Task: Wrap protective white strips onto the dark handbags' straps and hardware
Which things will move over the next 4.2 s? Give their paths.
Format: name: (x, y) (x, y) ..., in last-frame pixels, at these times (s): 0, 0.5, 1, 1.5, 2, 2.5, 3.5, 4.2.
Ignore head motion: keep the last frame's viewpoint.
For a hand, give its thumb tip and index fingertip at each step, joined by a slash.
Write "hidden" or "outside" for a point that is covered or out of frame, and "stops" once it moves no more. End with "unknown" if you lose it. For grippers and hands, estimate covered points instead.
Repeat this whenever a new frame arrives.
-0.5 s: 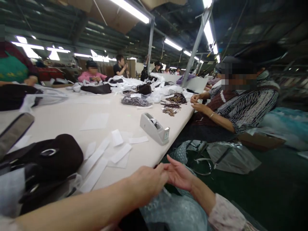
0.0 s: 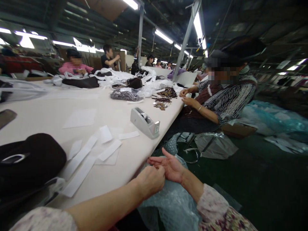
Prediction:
clear bubble wrap sheet: (168, 202) (172, 192) (175, 185) (200, 200) (170, 187) (182, 166) (211, 178) (170, 163)
right hand: (162, 148)/(150, 160) (169, 156)/(159, 154) (205, 210)/(201, 202) (204, 158)/(209, 161) (209, 187)/(209, 182) (212, 163)/(195, 145) (216, 144)/(213, 144) (216, 159)/(212, 154)

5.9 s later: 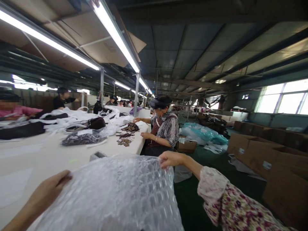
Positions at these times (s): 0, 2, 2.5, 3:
clear bubble wrap sheet: (118, 196) (161, 124) (121, 153) (74, 188)
left hand: (65, 177)/(66, 177) (135, 189)/(137, 178) (52, 179)/(71, 187) (47, 198)/(56, 176)
right hand: (159, 168)/(163, 167) (173, 96)/(175, 107) unknown

